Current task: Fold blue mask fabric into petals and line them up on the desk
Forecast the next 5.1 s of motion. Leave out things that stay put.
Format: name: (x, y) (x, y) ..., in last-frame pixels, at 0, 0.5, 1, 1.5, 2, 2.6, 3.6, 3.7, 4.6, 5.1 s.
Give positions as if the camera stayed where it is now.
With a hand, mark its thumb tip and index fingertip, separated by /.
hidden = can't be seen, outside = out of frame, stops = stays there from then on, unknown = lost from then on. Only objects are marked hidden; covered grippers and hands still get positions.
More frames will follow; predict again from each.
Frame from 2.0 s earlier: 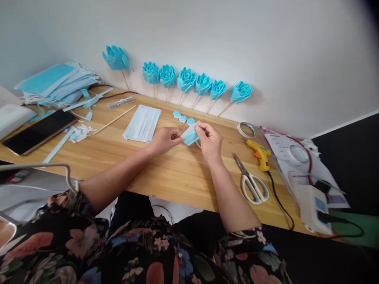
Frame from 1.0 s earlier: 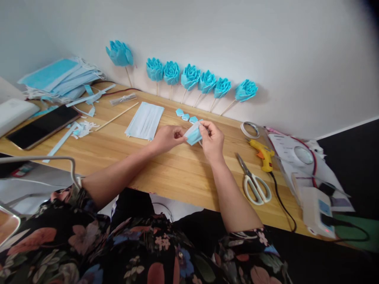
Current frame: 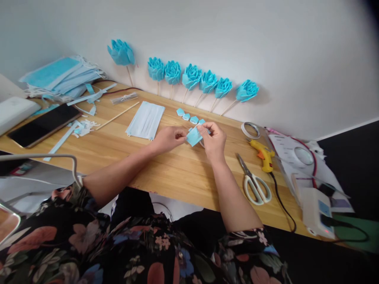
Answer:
blue mask fabric piece: (194, 136) (189, 141) (189, 131) (187, 128) (190, 131) (190, 133) (177, 119) (177, 118) (176, 115) (174, 115)
white-handled scissors: (252, 179) (252, 179) (252, 179) (252, 179) (252, 179) (252, 179) (251, 182) (251, 181) (211, 155) (195, 152)
left hand: (184, 138)/(185, 143) (190, 136)/(186, 140) (186, 129)/(181, 133) (184, 126)/(181, 128) (191, 131)/(185, 132) (191, 128)/(187, 131) (181, 120)/(179, 120) (180, 120)/(177, 120) (176, 116)/(178, 115) (175, 117)/(176, 116)
right hand: (197, 125)/(200, 129) (189, 130)/(192, 134) (190, 132)/(192, 120) (191, 130)/(191, 123) (194, 125)/(197, 136) (199, 124)/(199, 136) (256, 170)/(254, 173) (252, 183)/(251, 177) (229, 147)/(199, 144) (208, 147)/(184, 152)

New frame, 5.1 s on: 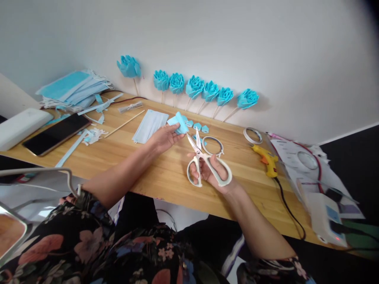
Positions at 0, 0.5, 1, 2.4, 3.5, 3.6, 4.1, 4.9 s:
white-handled scissors: (203, 159) (199, 146) (199, 148) (198, 151) stops
left hand: (180, 124)/(181, 124) (185, 126)/(185, 127) (185, 127)/(185, 128) (185, 122)/(184, 127) (186, 124)/(182, 129) stops
right hand: (213, 153)/(189, 159) (208, 136)/(186, 145) (212, 139)/(188, 146) (202, 145)/(186, 147) (201, 144)/(185, 148) (200, 144)/(185, 148) (202, 142)/(187, 145) (203, 144)/(188, 148)

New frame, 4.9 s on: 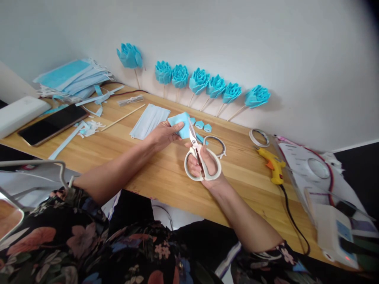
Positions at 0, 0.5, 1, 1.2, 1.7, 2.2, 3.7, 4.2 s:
blue mask fabric piece: (182, 124) (179, 123) (176, 122) (178, 124) (181, 129) (184, 132) (186, 136) (183, 135)
white-handled scissors: (198, 151) (196, 151) (195, 151) (195, 152) (196, 151) (199, 150) (202, 149) (215, 146)
left hand: (188, 123)/(185, 126) (186, 118)/(182, 125) (183, 117)/(179, 123) (184, 118)/(182, 125) (188, 123)/(185, 132) (192, 128)/(189, 137) (194, 133)/(190, 138) (191, 129)/(185, 137)
right hand: (203, 144)/(186, 147) (202, 143)/(184, 147) (202, 145)/(183, 149) (202, 145)/(183, 148) (202, 144)/(184, 148) (204, 142)/(186, 146) (210, 140)/(195, 156) (216, 139)/(206, 140)

